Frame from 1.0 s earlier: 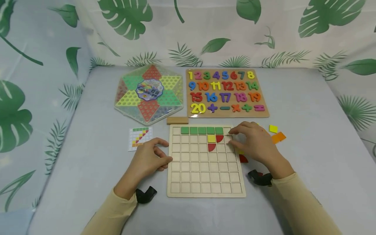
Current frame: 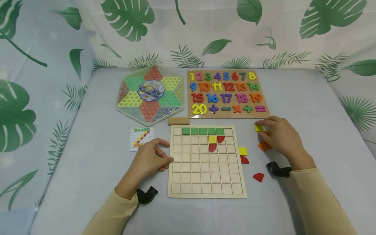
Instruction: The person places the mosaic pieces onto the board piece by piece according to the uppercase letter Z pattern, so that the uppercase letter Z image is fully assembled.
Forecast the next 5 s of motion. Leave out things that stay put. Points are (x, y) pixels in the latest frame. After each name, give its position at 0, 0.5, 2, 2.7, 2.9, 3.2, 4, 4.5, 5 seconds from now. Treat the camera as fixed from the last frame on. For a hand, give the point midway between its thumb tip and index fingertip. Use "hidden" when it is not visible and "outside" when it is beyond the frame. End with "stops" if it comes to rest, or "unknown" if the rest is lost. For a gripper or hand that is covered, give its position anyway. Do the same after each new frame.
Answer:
yellow square tile: (259, 128) (254, 129) (204, 148) stops
right hand: (263, 129) (258, 130) (209, 149) (228, 148) (235, 149) (245, 156) (246, 160) (249, 160) (251, 163)

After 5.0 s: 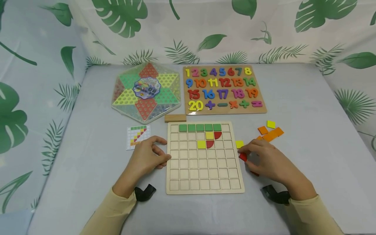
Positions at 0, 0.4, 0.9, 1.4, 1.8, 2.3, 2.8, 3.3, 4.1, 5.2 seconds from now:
red quarter-circle tile: (243, 157) (243, 156) (224, 153) (205, 153) (202, 153) stops
yellow square tile: (240, 144) (240, 144) (240, 144) (240, 144) (240, 144) (240, 144) (240, 144) (241, 144) (202, 148) (193, 153)
right hand: (248, 158) (248, 157) (230, 154) (209, 153) (205, 152) (219, 149) (244, 146) (247, 145) (209, 149) (209, 152)

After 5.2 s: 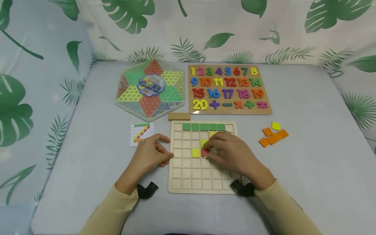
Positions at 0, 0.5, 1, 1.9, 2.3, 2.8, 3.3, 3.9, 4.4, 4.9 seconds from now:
red quarter-circle tile: (260, 173) (260, 173) (260, 173) (255, 172) (254, 171) (234, 164) (201, 164) (196, 163) stops
right hand: (213, 152) (247, 148) (266, 170) (260, 173) (258, 173) (238, 166) (207, 164) (200, 162) (198, 164) (221, 150)

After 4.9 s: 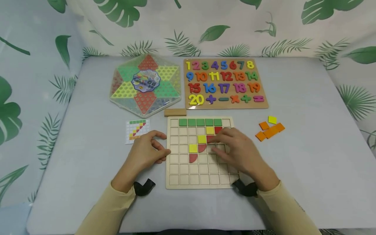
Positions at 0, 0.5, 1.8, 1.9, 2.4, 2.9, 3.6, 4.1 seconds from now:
yellow square tile: (273, 119) (273, 120) (241, 128) (230, 131) (190, 151) (184, 157) stops
right hand: (218, 145) (269, 120) (248, 129) (237, 133) (197, 151) (189, 158) (202, 149) (250, 133)

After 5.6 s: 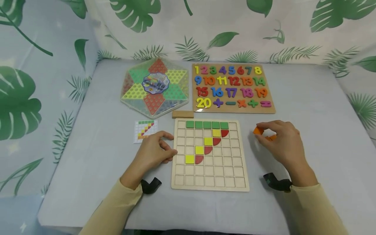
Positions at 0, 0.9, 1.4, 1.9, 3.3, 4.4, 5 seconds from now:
orange square tile: (258, 131) (192, 169) stops
orange square tile: (288, 132) (288, 132) (288, 132) (288, 132) (289, 133) (247, 149) (204, 168)
right hand: (262, 131) (196, 168) (193, 169) (218, 156) (292, 134) (253, 150) (210, 169)

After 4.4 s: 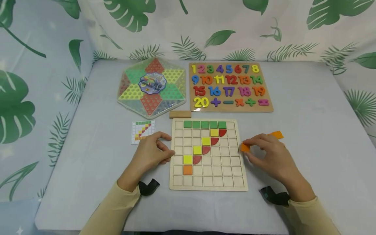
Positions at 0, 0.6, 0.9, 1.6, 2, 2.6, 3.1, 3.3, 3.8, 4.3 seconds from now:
orange square tile: (245, 148) (202, 169) (199, 170) stops
orange square tile: (265, 140) (265, 140) (265, 140) (265, 140) (265, 140) (265, 140) (262, 142) (257, 144) (226, 159) (209, 171)
right hand: (251, 149) (208, 169) (204, 171) (227, 158) (257, 146) (269, 142) (266, 143) (260, 145) (231, 159) (213, 171)

